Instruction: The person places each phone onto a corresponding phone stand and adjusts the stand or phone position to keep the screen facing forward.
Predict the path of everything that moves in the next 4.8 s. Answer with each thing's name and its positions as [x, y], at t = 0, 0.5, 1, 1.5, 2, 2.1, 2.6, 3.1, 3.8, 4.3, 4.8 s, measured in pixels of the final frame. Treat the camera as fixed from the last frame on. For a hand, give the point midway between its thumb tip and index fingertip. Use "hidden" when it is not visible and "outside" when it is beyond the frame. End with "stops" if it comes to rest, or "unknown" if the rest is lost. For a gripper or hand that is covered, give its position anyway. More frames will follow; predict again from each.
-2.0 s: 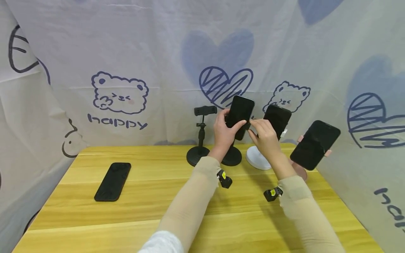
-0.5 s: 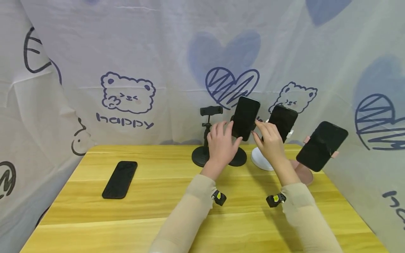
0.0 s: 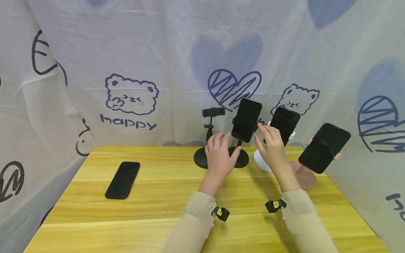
left hand: [232, 139] [225, 143] [201, 137] [169, 134] [142, 139] [139, 142] [132, 151] [127, 162] [130, 169] stops
right hand: [253, 129] [251, 132] [243, 134] [233, 132] [223, 125] [222, 124] [220, 118] [216, 116] [215, 115] stops

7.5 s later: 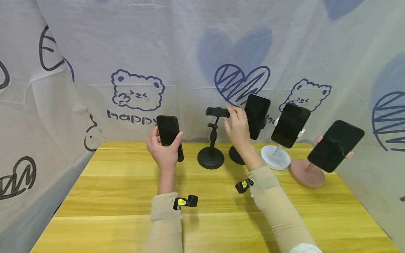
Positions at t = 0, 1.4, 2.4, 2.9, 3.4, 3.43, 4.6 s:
black smartphone: [170, 137] [185, 136] [210, 116] [214, 115] [217, 113] stops
left hand: [171, 129] [187, 127] [209, 111] [214, 108] [217, 107] stops

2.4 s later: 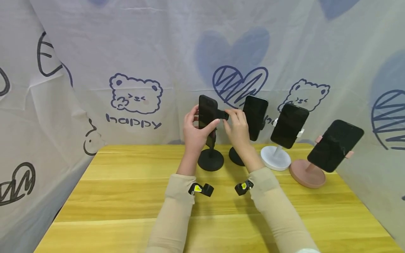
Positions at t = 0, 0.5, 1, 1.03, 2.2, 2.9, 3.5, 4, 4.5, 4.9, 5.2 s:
black smartphone: [208, 118] [212, 116] [216, 115] [216, 115] [218, 113] stops
left hand: [207, 112] [213, 110] [216, 108] [216, 108] [217, 106] stops

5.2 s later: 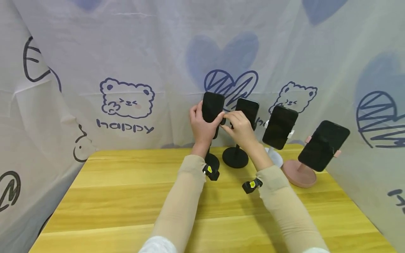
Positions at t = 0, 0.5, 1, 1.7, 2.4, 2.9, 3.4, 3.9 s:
left hand: [212, 108] [212, 107] [208, 112] [208, 116] [209, 116] [208, 116] [208, 119] [207, 126]

